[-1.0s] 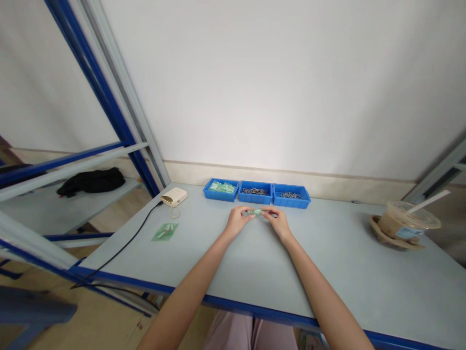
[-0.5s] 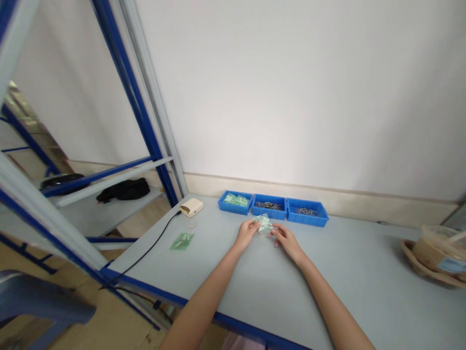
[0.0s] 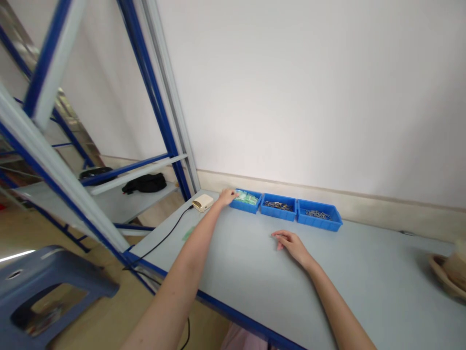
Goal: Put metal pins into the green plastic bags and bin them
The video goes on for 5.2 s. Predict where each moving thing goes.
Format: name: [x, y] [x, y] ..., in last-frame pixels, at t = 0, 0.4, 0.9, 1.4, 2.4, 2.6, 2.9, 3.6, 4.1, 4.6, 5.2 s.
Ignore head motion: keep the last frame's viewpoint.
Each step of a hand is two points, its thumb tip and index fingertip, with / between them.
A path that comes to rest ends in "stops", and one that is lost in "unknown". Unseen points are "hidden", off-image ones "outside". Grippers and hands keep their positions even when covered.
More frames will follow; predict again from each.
small green plastic bag of pins: [188, 234] [188, 238] [188, 242] [281, 239] [265, 215] [251, 195] hidden hidden hidden hidden hidden
left hand: [242, 193]/[238, 195] [228, 186]/[224, 181] [196, 236]/[187, 232] [284, 231]/[282, 216] [261, 210]/[260, 211] [248, 192]/[247, 192] [245, 192]/[238, 182] [229, 212]/[221, 202] [231, 204]/[231, 202] [215, 204]/[215, 201] [231, 208]/[233, 207]
right hand: [275, 236]/[271, 235] [277, 237]/[272, 236] [275, 239]/[271, 238] [283, 233]/[279, 232] [280, 230]/[281, 221] [277, 234]/[274, 228] [279, 234]/[275, 231] [287, 258]/[287, 246] [287, 259]/[285, 246] [293, 260]/[286, 257] [333, 212]/[338, 208]

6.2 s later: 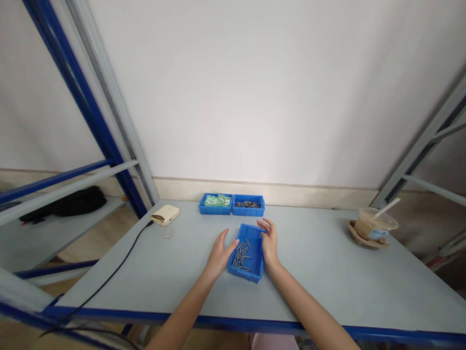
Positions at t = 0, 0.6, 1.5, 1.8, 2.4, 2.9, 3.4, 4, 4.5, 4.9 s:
blue plastic bin: [248, 253] [248, 224] [245, 217] [258, 217] [290, 211] stops
blue plastic bin: [248, 205] [248, 205] [248, 205] [248, 205] [248, 205] [248, 205] [250, 209] [237, 208] [233, 210] [235, 212]
bunch of metal pins: [241, 257] [246, 232] [246, 243] stops
bunch of dark metal pins: [248, 204] [248, 204] [248, 204] [248, 204] [248, 204] [248, 204] [250, 208] [236, 211] [234, 216] [242, 231]
left hand: [235, 241]/[228, 232] [236, 226]/[234, 216] [234, 226]/[225, 208] [241, 233]/[230, 210] [243, 272]/[233, 247] [244, 247]/[239, 229] [233, 233]/[226, 218] [229, 219]/[215, 211] stops
right hand: [263, 235]/[263, 221] [263, 231]/[262, 221] [262, 225]/[257, 226] [277, 219]/[276, 217] [306, 213]/[305, 214] [277, 200]/[275, 195] [264, 210]/[263, 212] [248, 217]/[252, 211] [247, 223]/[250, 218] [250, 220]/[252, 220]

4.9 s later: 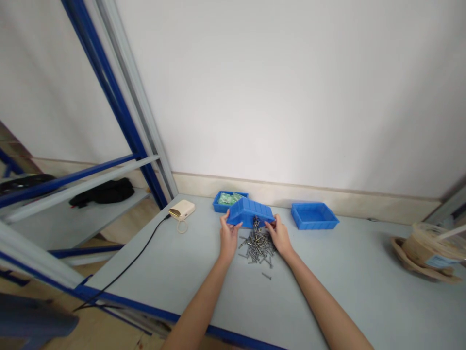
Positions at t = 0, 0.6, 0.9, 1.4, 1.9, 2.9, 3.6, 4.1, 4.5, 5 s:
blue plastic bin: [250, 213] [252, 213] [258, 209] [269, 209] [270, 209] [277, 208] stops
blue plastic bin: [228, 201] [228, 201] [228, 201] [228, 201] [228, 201] [228, 201] [226, 204] [229, 211] [233, 214] [224, 212]
bunch of green plastic bags: [229, 198] [229, 198] [229, 198] [229, 198] [229, 198] [229, 198] [226, 203] [229, 228] [224, 241] [224, 241]
bunch of dark metal pins: [256, 233] [258, 243] hidden hidden hidden hidden hidden hidden hidden hidden
left hand: [241, 221]/[229, 211] [240, 219]/[230, 209] [253, 231]/[253, 223] [247, 226]/[252, 223] [255, 245]/[241, 230] [210, 202]/[206, 197] [211, 206]/[215, 204] [212, 218]/[213, 209] [213, 223]/[213, 208] [203, 219]/[202, 206]
right hand: [266, 222]/[269, 222] [268, 220]/[269, 221] [276, 212]/[275, 212] [287, 203]/[290, 200] [285, 209]/[290, 199] [298, 199]/[316, 192] [274, 224]/[268, 213] [245, 250]/[240, 228] [244, 250]/[239, 238] [247, 245]/[242, 243]

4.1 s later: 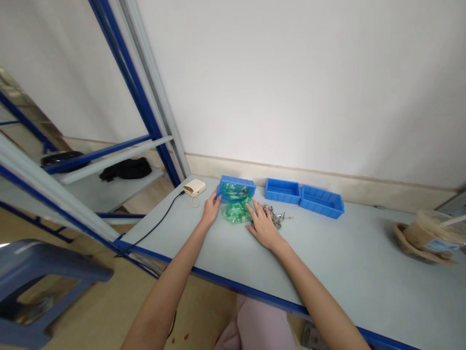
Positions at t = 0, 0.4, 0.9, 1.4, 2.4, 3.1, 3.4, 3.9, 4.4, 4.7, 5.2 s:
blue plastic bin: [237, 191] [240, 193] [231, 191] [224, 178] [248, 183] stops
bunch of green plastic bags: [236, 205] [231, 213] stops
left hand: [221, 196]/[222, 188] [222, 200]/[222, 187] [213, 196]/[212, 184] [206, 180]/[207, 175] [266, 207]/[270, 198] [265, 211]/[270, 211] [265, 205]/[270, 204] [275, 208]/[276, 210] [271, 206]/[272, 211] [274, 208]/[273, 206] [273, 210]/[273, 209]
right hand: [250, 224]/[246, 205] [249, 225]/[245, 215] [252, 220]/[248, 218] [254, 217]/[250, 217] [283, 213]/[277, 208] [280, 215]/[277, 216] [278, 212]/[276, 215] [282, 203]/[281, 205] [281, 208]/[278, 210] [303, 199]/[304, 194] [308, 199]/[302, 198]

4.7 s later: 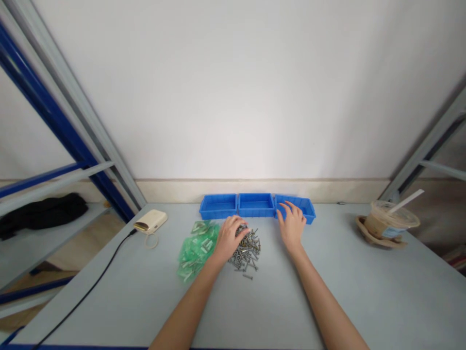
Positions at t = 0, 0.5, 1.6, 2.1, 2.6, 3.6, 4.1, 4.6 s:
left hand: [249, 229]/[248, 227] [248, 231]/[249, 229] [245, 231]/[251, 226] [250, 231]/[252, 226] [252, 232]/[249, 236] [251, 233]/[252, 235] [230, 217]/[234, 217] [229, 217]/[233, 218]
right hand: [277, 212]/[277, 206] [282, 210]/[277, 210] [259, 231]/[255, 228] [260, 226]/[259, 228] [257, 232]/[254, 228] [255, 236]/[253, 229] [277, 198]/[275, 201] [283, 215]/[275, 208]

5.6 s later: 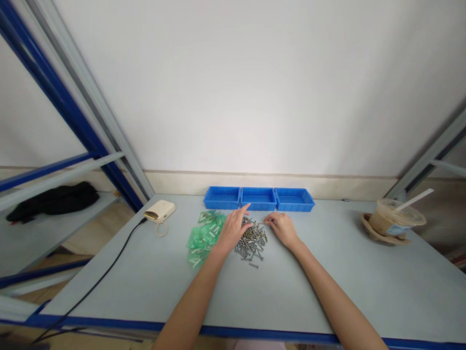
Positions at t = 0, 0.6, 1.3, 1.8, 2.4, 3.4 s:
left hand: [252, 223]/[251, 206] [255, 225]/[254, 227] [256, 224]/[254, 228] [255, 223]/[254, 226] [256, 226]/[258, 224] [251, 218]/[247, 228]
right hand: [266, 221]/[265, 223] [260, 224]/[259, 227] [258, 226]/[257, 226] [262, 224]/[259, 225] [262, 225]/[258, 228] [257, 222]/[255, 225]

